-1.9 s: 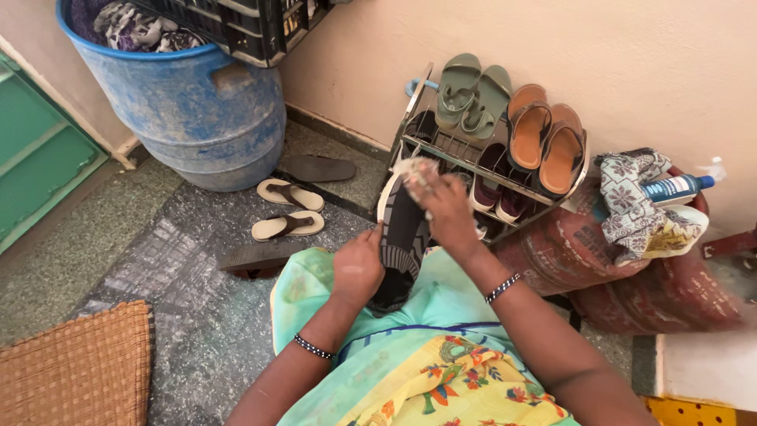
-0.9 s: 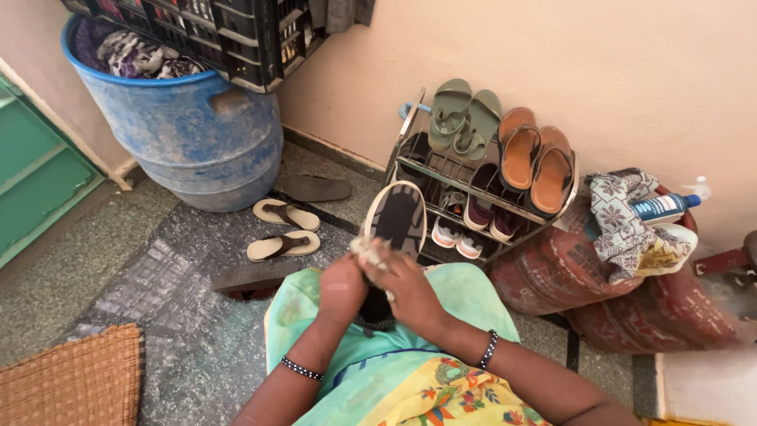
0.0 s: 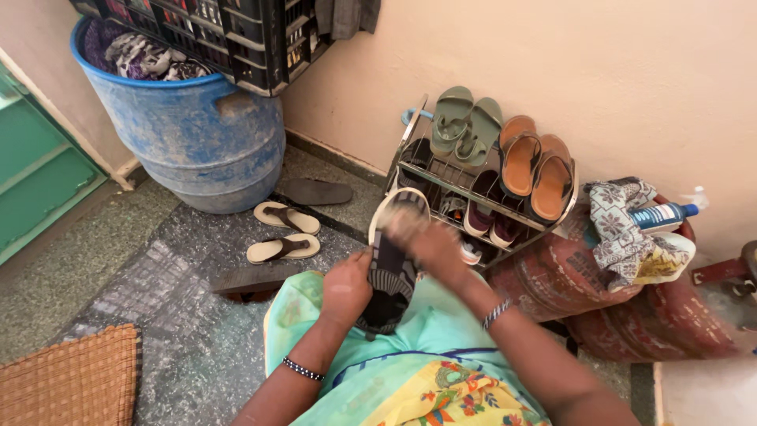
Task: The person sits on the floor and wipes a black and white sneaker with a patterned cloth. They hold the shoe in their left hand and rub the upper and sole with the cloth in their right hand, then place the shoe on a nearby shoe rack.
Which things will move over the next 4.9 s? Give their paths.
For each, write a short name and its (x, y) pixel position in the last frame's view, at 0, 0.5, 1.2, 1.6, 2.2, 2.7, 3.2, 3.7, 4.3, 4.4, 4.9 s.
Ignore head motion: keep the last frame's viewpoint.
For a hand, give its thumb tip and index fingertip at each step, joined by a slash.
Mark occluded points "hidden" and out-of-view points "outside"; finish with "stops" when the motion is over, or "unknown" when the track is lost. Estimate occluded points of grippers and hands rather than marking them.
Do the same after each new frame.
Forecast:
black and grey sneaker with white sole: (392, 260) (391, 261) (394, 264) (396, 265) (398, 264) (396, 261) (382, 252) (377, 254) (373, 252) (375, 249) (381, 250)
beige patterned wiping cloth: (402, 221) (413, 209) (376, 252) (384, 232) (391, 216) (409, 194) (370, 270) (443, 191) (380, 234) (366, 242) (393, 212)
left hand: (359, 277)/(368, 251) (359, 278)/(369, 251) (361, 280)/(367, 270) (369, 277)/(376, 252) (370, 275)/(372, 246) (366, 275)/(374, 247) (347, 263)/(355, 242) (346, 257)/(352, 242) (349, 258)/(353, 233) (342, 265)/(347, 235) (367, 251)/(351, 231)
right hand: (408, 239)/(388, 226) (424, 241)/(403, 222) (408, 269)/(379, 260) (406, 254)/(387, 246) (407, 231)/(391, 232) (425, 224)/(402, 205) (402, 286)/(372, 280) (456, 223)/(447, 189) (379, 268)/(383, 231) (366, 283)/(370, 239) (401, 241)/(389, 217)

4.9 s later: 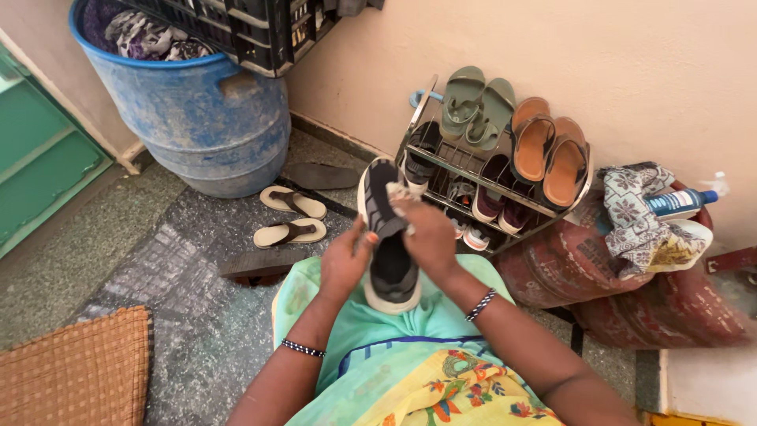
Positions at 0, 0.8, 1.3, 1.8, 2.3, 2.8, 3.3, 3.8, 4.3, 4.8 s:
black and grey sneaker with white sole: (389, 235) (381, 241) (374, 234) (391, 243) (384, 239) (370, 238) (379, 235) (387, 220) (378, 227) (374, 235)
beige patterned wiping cloth: (402, 196) (414, 204) (373, 231) (383, 177) (454, 212) (410, 227) (416, 216) (421, 206) (409, 216) (403, 223)
left hand: (374, 237)/(359, 216) (356, 222)/(373, 214) (362, 231)/(329, 211) (384, 247)/(351, 204) (375, 242)/(366, 213) (355, 240)/(369, 224) (359, 239)/(368, 220) (388, 241)/(340, 203) (391, 247)/(335, 208) (390, 247)/(328, 209)
right hand: (409, 227)/(397, 202) (428, 222)/(413, 197) (395, 248)/(380, 241) (414, 203)/(387, 170) (467, 227)/(453, 221) (418, 254)/(409, 216) (423, 246)/(414, 210) (426, 243)/(423, 203) (412, 253)/(406, 215) (408, 256)/(400, 221)

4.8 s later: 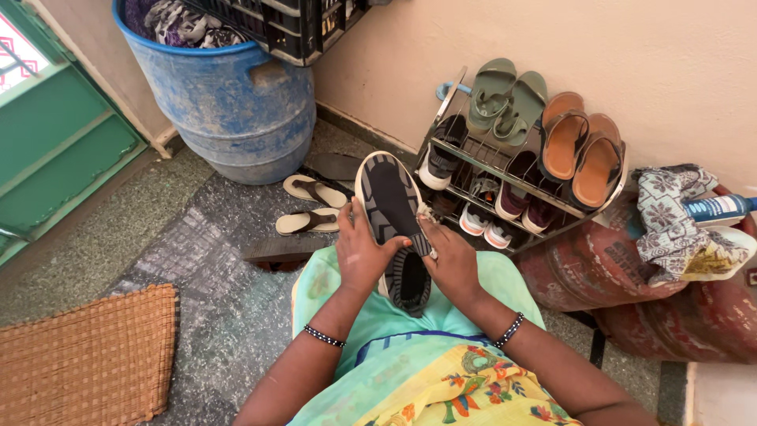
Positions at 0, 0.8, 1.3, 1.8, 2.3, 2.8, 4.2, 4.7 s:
black and grey sneaker with white sole: (394, 228) (396, 228) (392, 231) (422, 233) (434, 240) (431, 239) (421, 237) (419, 240)
beige patterned wiping cloth: (425, 218) (426, 217) (420, 221) (436, 195) (432, 221) (418, 226) (475, 204) (430, 202)
left hand: (410, 241)/(350, 201) (401, 261)/(375, 205) (389, 253)/(388, 209) (411, 257)/(426, 228) (432, 270)/(445, 250) (432, 269)/(447, 254) (413, 259)/(430, 244) (414, 261)/(430, 245)
right hand: (428, 251)/(422, 215) (429, 253)/(423, 217) (424, 251)/(415, 225) (456, 225)/(442, 193) (447, 235)/(423, 226) (442, 245)/(413, 232) (486, 190)/(484, 170) (436, 216)/(449, 185)

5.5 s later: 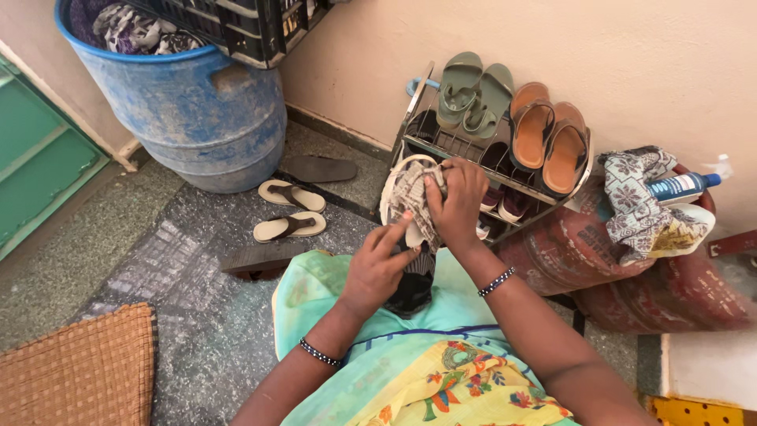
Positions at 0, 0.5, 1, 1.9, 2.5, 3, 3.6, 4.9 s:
beige patterned wiping cloth: (414, 199) (423, 201) (436, 206) (419, 206) (400, 190) (435, 191) (407, 183) (400, 201)
left hand: (402, 262)/(417, 251) (396, 264)/(415, 248) (386, 257)/(402, 241) (390, 261)/(408, 243) (394, 261)/(409, 247) (393, 259)/(412, 245) (392, 262)/(412, 245) (407, 265)/(420, 254)
right hand: (425, 180)/(440, 178) (442, 173)/(447, 169) (513, 184)/(507, 180) (450, 208)/(451, 202) (395, 226)/(388, 196) (437, 195)/(441, 174) (422, 215)/(399, 186) (422, 224)/(393, 207)

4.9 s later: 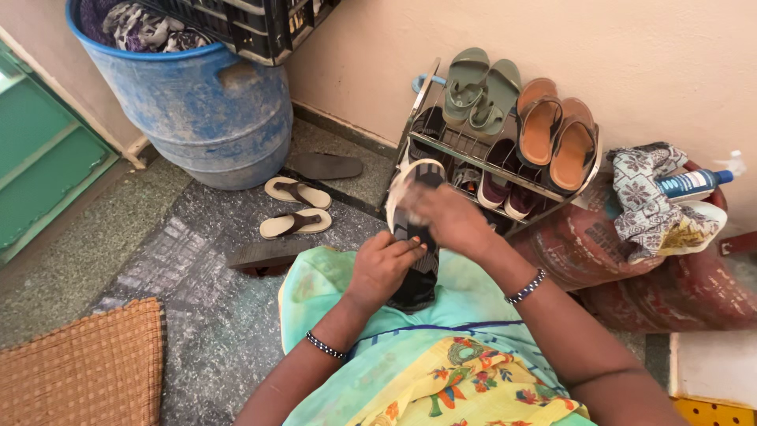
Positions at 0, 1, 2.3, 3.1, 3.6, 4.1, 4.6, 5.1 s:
black and grey sneaker with white sole: (413, 234) (411, 228) (340, 213) (329, 218) (356, 253) (385, 260) (384, 259) (372, 245)
beige patterned wiping cloth: (405, 195) (453, 182) (394, 303) (369, 275) (413, 245) (444, 241) (434, 223) (418, 247)
left hand: (411, 259)/(425, 248) (397, 253)/(414, 239) (299, 217)/(298, 208) (336, 218)/(338, 207) (347, 223)/(348, 212) (390, 243)/(393, 226) (404, 256)/(393, 246) (385, 231)/(379, 234)
right hand: (427, 219)/(398, 201) (460, 208)/(449, 187) (418, 304)/(386, 303) (378, 294)/(369, 266) (406, 264)/(409, 244) (434, 248)/(431, 237) (430, 238)/(424, 222) (433, 244)/(411, 240)

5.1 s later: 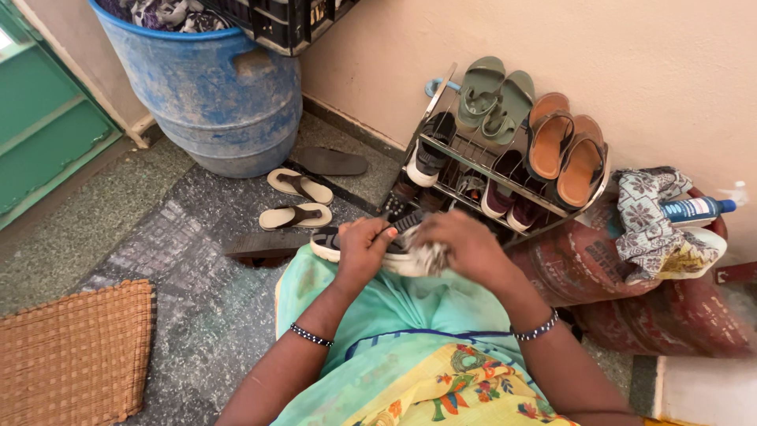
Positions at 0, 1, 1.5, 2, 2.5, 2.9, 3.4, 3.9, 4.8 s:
black and grey sneaker with white sole: (381, 245) (379, 244) (372, 244) (370, 239) (372, 244) (358, 239) (363, 244) (369, 237) (367, 244)
beige patterned wiping cloth: (427, 251) (456, 217) (420, 235) (414, 232) (478, 216) (399, 244) (464, 238) (431, 262) (431, 261)
left hand: (395, 232)/(388, 234) (396, 226)/(390, 226) (391, 224)/(386, 222) (389, 223)/(385, 222) (392, 227)/(388, 226) (392, 224)/(389, 223) (402, 233)/(395, 232) (402, 240)/(400, 229) (384, 251)/(375, 217)
right hand: (443, 249)/(421, 243) (474, 220)/(458, 214) (411, 269)/(434, 234) (409, 258)/(422, 245) (473, 218)/(485, 208) (412, 257)/(403, 243) (443, 239)/(439, 194) (426, 267)/(430, 241) (426, 264)/(431, 241)

